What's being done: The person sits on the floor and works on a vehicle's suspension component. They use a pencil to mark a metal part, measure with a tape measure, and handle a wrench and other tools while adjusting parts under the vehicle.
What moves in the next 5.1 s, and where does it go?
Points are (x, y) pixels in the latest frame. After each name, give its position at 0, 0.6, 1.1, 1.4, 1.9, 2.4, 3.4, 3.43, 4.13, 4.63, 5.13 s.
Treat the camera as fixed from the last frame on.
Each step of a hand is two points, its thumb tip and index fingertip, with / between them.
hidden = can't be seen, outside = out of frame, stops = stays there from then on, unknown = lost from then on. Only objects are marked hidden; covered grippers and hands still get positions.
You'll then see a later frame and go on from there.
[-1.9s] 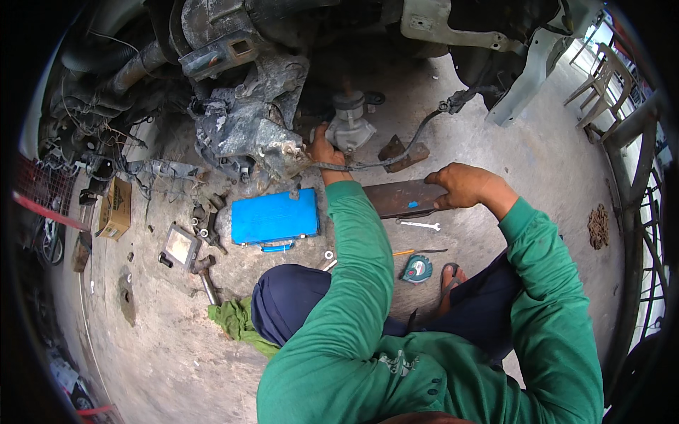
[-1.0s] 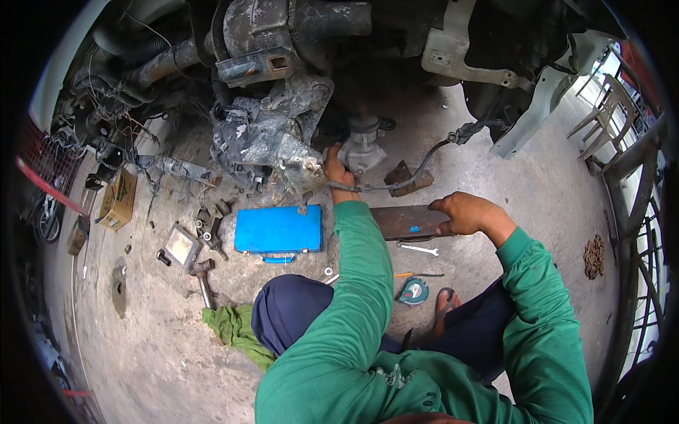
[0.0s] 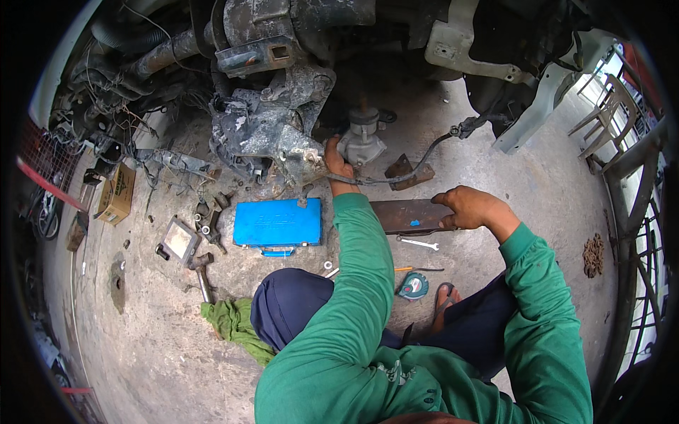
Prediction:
yellow pencil: (402, 268) (402, 268) (402, 268) (402, 268) (402, 268) (404, 245) (407, 184) (404, 173) (381, 166) (350, 150) (336, 143)
silver angle gearbox with dark mounting plate: (362, 139) (359, 140) (360, 139) (360, 139) (354, 139) (365, 137) (371, 136) (371, 135) (370, 132) (370, 123) (369, 122)
left hand: (338, 133)/(331, 132) (335, 132)/(333, 135) (338, 132)/(330, 134) (338, 133)/(326, 137) (328, 133)/(327, 130) (334, 136)/(335, 133) (336, 138)/(338, 135) (336, 138)/(337, 135) (338, 135)/(342, 133) (343, 139)/(348, 138) (344, 143)/(351, 141)

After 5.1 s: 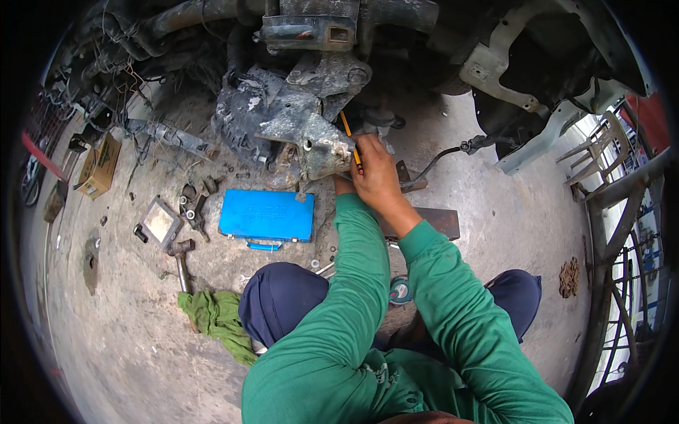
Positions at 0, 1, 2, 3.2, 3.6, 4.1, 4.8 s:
yellow pencil: (351, 140) (425, 189) (414, 157) (333, 100) (331, 99) (323, 110) (343, 111)
silver angle gearbox with dark mounting plate: (376, 124) (362, 140) (364, 140) (363, 144) (363, 145) (355, 146) (373, 146)
left hand: (348, 142)/(354, 141) (341, 130)/(334, 126) (347, 133)/(339, 129) (342, 129)/(343, 129) (344, 129)/(341, 127) (331, 129)/(335, 127) (349, 129)/(350, 125)
right hand: (349, 155)/(353, 143) (417, 187)/(427, 180) (411, 145)/(418, 139) (342, 70)/(342, 61) (332, 67)/(335, 59) (331, 80)/(334, 61) (347, 54)/(358, 37)

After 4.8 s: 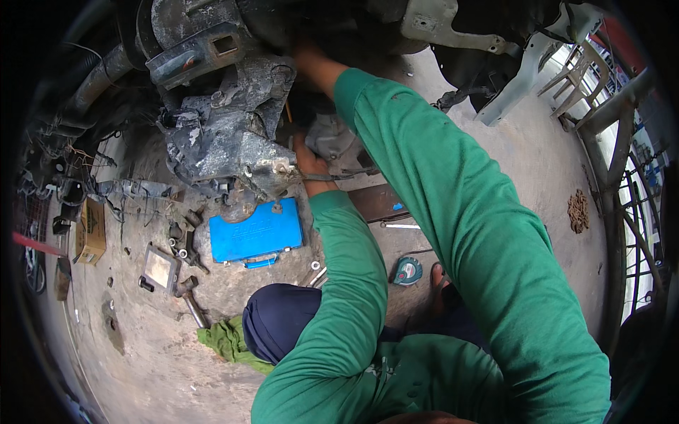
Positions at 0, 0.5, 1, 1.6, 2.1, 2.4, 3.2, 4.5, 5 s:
left hand: (298, 126)/(299, 121) (294, 132)/(295, 126) (292, 134)/(297, 128) (290, 130)/(291, 132) (294, 129)/(290, 128) (297, 131)/(288, 134) (299, 132)/(299, 128) (295, 133)/(300, 126) (292, 133)/(294, 130)
right hand: (273, 50)/(279, 28) (278, 70)/(278, 54) (282, 72)/(282, 60) (273, 69)/(275, 57) (272, 69)/(272, 56) (272, 69)/(272, 52) (282, 72)/(280, 60) (296, 71)/(294, 62) (278, 75)/(286, 67)

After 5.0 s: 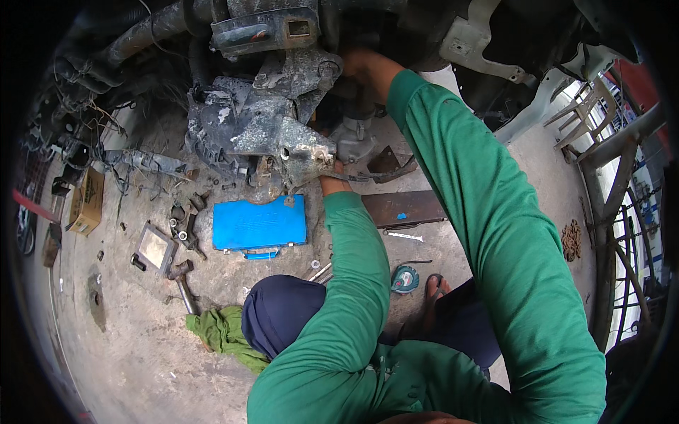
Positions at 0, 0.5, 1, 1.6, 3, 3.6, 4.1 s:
right hand: (321, 70)/(328, 65) (315, 65)/(316, 57) (318, 65)/(317, 56) (316, 67)/(316, 57) (317, 67)/(321, 54) (316, 72)/(319, 59) (320, 72)/(322, 61)

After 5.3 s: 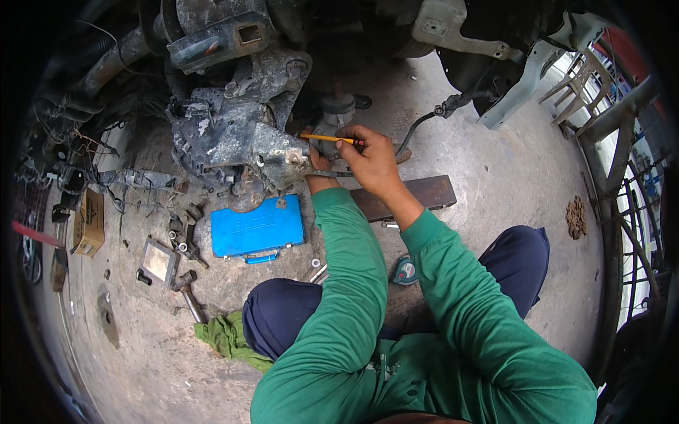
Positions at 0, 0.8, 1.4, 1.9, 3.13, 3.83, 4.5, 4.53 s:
yellow pencil: (330, 139) (345, 142) (344, 153) (314, 135) (313, 133) (312, 132) (402, 165) (409, 169)
left hand: (305, 127)/(307, 125) (327, 128)/(325, 129) unknown
right hand: (340, 141)/(339, 133) (354, 154)/(350, 143) (352, 167)/(348, 154) (325, 154)/(320, 140) (322, 154)/(317, 139) (321, 153)/(316, 138) (417, 171)/(405, 159) (425, 176)/(414, 163)

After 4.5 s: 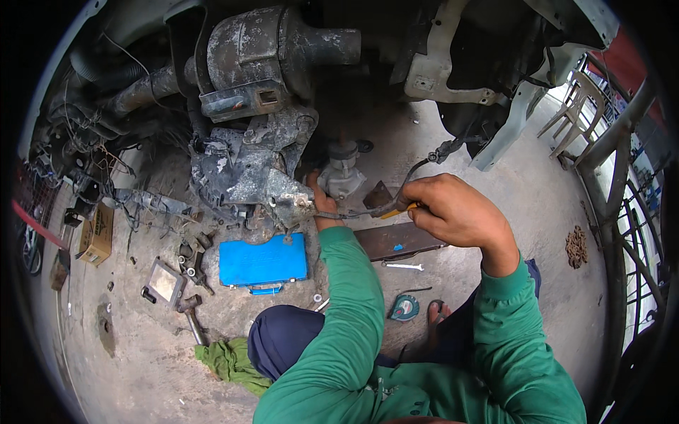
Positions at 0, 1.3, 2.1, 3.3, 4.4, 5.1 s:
yellow pencil: (399, 210) (436, 233) (410, 258) (362, 359) (309, 314) (370, 365)
silver angle gearbox with dark mounting plate: (342, 173) (344, 184) (344, 299) (339, 392) (328, 397) (334, 407)
screwdriver with black and yellow handle: hidden hidden (278, 342) (278, 342) (320, 347) (388, 365)
left hand: (314, 167)/(312, 164) (321, 177)/(306, 176) (324, 293)/(304, 297) (335, 399)/(315, 403) (331, 397)/(323, 401) (354, 378)/(359, 374)
right hand: (413, 216)/(404, 204) (448, 236)/(440, 228) (414, 226)/(392, 229) (361, 365)/(352, 365) (303, 331)/(298, 329) (378, 371)/(377, 369)

